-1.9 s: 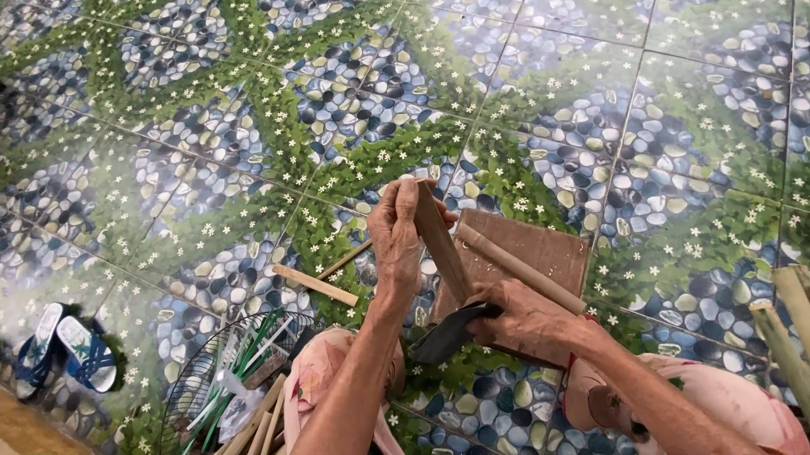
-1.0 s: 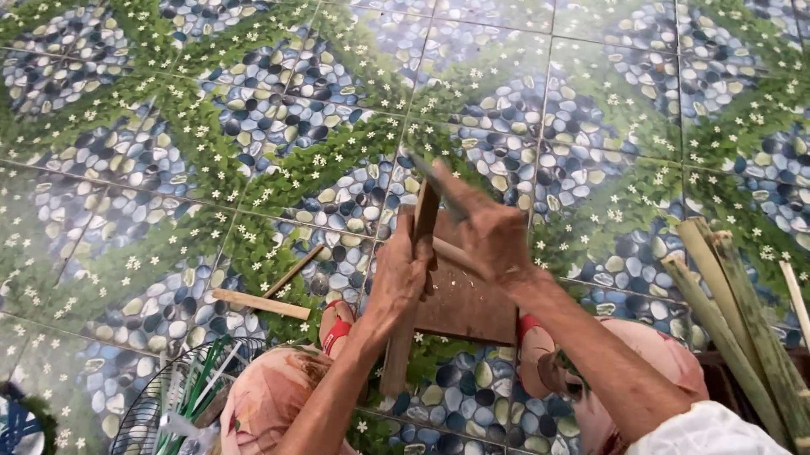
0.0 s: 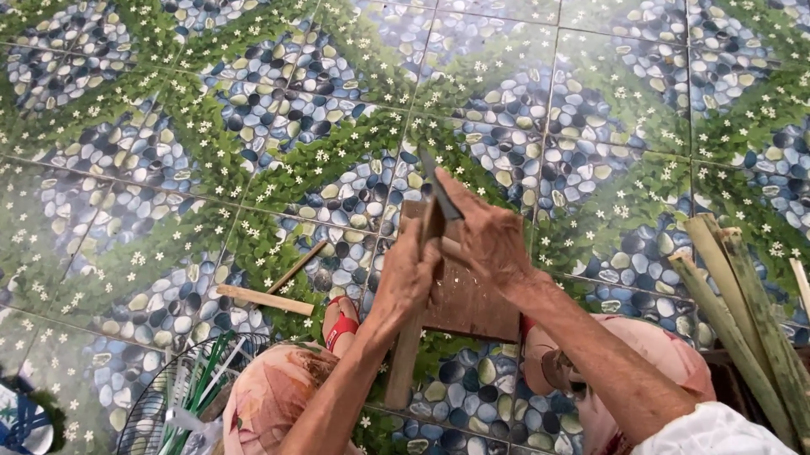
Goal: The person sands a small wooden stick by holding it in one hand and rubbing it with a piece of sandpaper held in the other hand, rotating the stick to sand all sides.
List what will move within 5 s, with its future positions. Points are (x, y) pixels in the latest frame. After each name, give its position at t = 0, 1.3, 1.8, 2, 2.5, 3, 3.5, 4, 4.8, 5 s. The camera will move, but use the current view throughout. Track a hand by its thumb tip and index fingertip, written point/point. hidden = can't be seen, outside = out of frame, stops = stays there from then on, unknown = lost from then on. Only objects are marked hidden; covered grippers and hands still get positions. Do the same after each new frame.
black sandpaper: (440, 190) (452, 294) (496, 156) (488, 156) (466, 163) (452, 170) (419, 206) (468, 163) (466, 175) (477, 168)
split bamboo stick: (415, 298) (371, 243) (431, 255) (435, 254) (449, 253) (460, 233) stops
brown bamboo stick: (456, 252) (453, 253) (508, 131) (494, 129) (471, 136) (453, 187) (415, 215) (405, 252) (423, 299) (433, 292)
left hand: (434, 236)/(441, 238) (359, 197)/(363, 191) (401, 235)/(390, 227) (399, 241)/(388, 235) (409, 242)/(399, 236) (409, 213)/(404, 205) (362, 186)/(362, 175) (409, 206)/(416, 211) (443, 219)/(457, 226) (456, 249)/(460, 215)
right hand: (424, 231)/(439, 171) (475, 285)/(471, 268) (503, 171)/(507, 175) (492, 175)/(497, 185) (475, 181)/(481, 194) (457, 191)/(461, 199) (438, 230)/(433, 214) (475, 175)/(491, 173) (469, 188)/(455, 178) (468, 171)/(466, 187)

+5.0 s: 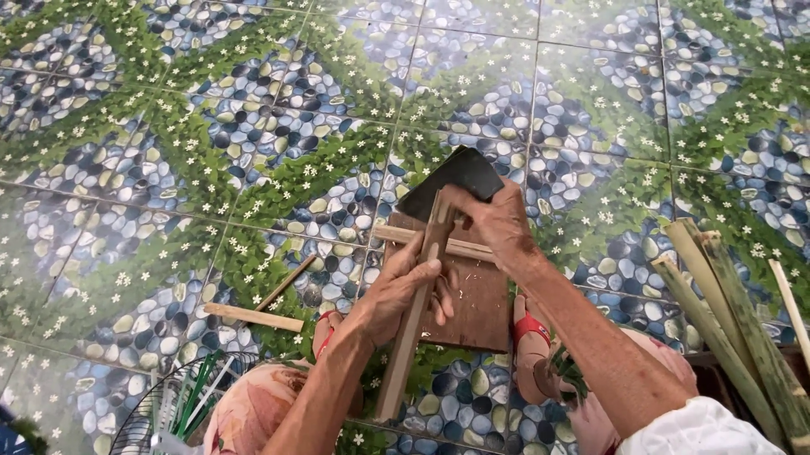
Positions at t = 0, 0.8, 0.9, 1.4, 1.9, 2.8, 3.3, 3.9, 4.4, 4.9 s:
black sandpaper: (456, 181) (442, 212) (442, 213) (440, 211) (439, 204) (438, 214) (449, 207) (468, 208) (458, 209) (452, 207)
brown bamboo stick: (416, 303) (396, 283) (396, 283) (397, 282) (399, 283) (392, 271) (389, 267) (400, 266) (400, 272) (399, 286)
left hand: (437, 260)/(441, 227) (420, 247)/(430, 248) (418, 248)/(428, 249) (418, 247)/(424, 249) (425, 249)/(428, 256) (410, 239)/(418, 243) (404, 224)/(419, 248) (435, 246)/(421, 232) (430, 247)/(421, 242) (430, 252)/(426, 240)
right hand: (446, 184)/(446, 200) (432, 220)/(449, 187) (426, 221)/(446, 184) (423, 217)/(451, 176) (423, 206)/(438, 179) (453, 202)/(434, 194) (466, 200)/(455, 184) (450, 202)/(458, 189) (444, 200)/(449, 197) (438, 199)/(445, 200)

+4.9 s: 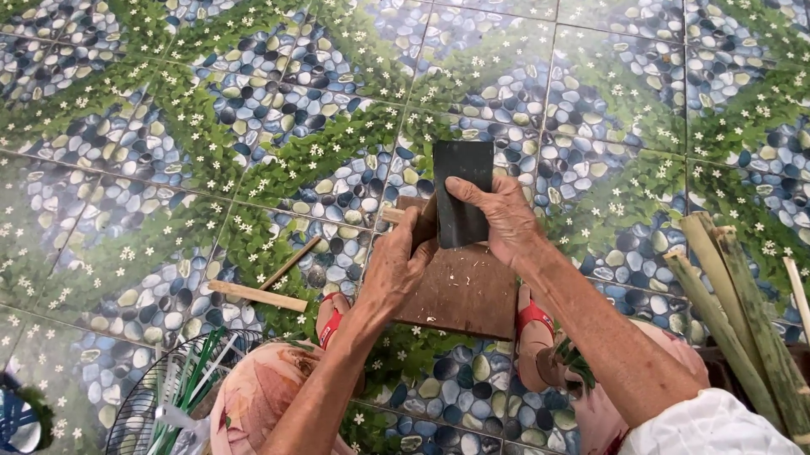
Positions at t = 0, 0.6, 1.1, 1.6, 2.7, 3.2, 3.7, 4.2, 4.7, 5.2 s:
brown bamboo stick: (405, 272) (398, 281) (399, 281) (399, 283) (405, 262) (404, 258) (402, 254) (401, 256) stops
left hand: (438, 238)/(435, 226) (437, 233)/(432, 235) (436, 236)/(429, 239) (434, 239)/(436, 237) (428, 233)/(428, 243) (431, 242)/(425, 249) (425, 240)/(426, 247) (431, 243)/(424, 253) (434, 240)/(428, 232) (431, 238)/(426, 231)
right hand: (448, 184)/(455, 186) (444, 186)/(451, 179) (449, 185)/(452, 178) (448, 184)/(451, 177) (444, 191)/(457, 188) (455, 192)/(457, 174) (456, 207)/(464, 199) (454, 201)/(461, 194) (452, 191)/(458, 183) (447, 200)/(463, 191)

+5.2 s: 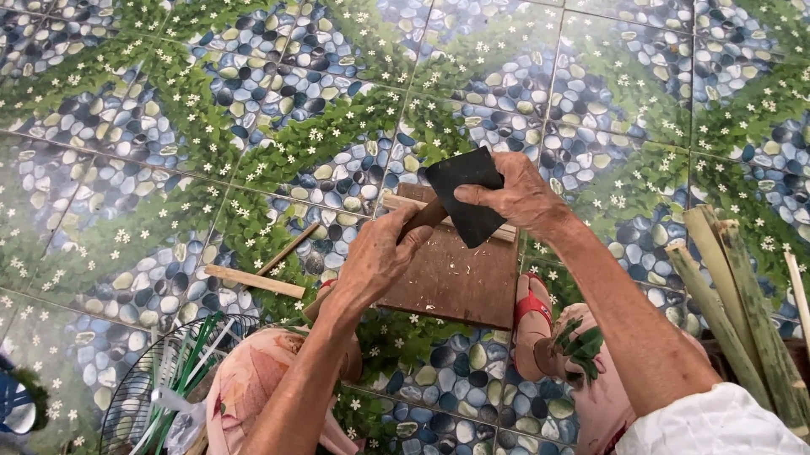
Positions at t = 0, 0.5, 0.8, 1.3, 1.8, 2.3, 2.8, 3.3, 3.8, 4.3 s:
black sandpaper: (466, 196) (461, 190) (465, 187) (465, 188) (465, 187) (472, 177) (465, 183) (457, 190) (465, 183) (456, 189)
left hand: (432, 227)/(426, 220) (432, 227)/(427, 220) (434, 225)/(429, 219) (437, 229)/(429, 223) (419, 214)/(424, 227) (412, 207)/(421, 221) (413, 204)/(420, 219) (414, 204)/(423, 219) stops
right hand: (449, 189)/(466, 179) (447, 179)/(462, 158) (451, 179)/(460, 164) (452, 177)/(461, 167) (454, 176)/(467, 164) (461, 166)/(472, 147) (455, 165)/(454, 152) (449, 172)/(447, 159) (451, 167)/(457, 149) (444, 174)/(452, 156)

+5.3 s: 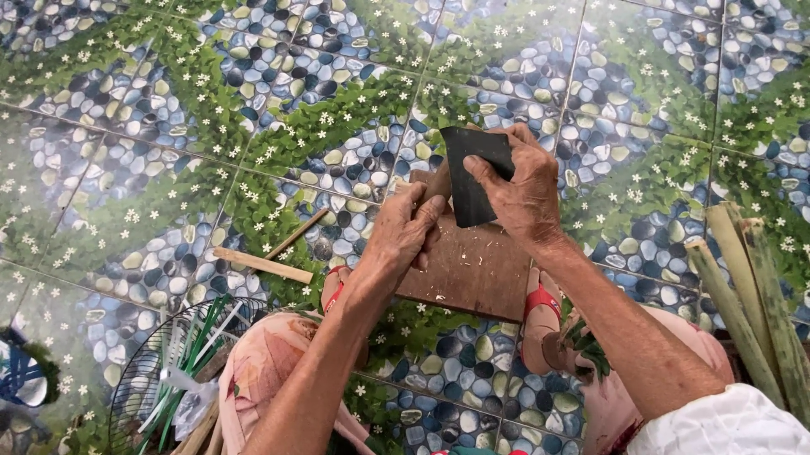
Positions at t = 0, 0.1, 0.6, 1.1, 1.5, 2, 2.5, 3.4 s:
black sandpaper: (476, 174) (476, 176) (477, 172) (471, 176) (472, 174) (477, 171) (484, 171) (494, 165)
right hand: (468, 155)/(478, 146) (466, 157)/(480, 150) (463, 153)/(483, 158) (455, 154)/(477, 155) (456, 156)/(482, 150) (467, 155)/(483, 150) (471, 159)/(486, 143) (481, 152)/(489, 135)

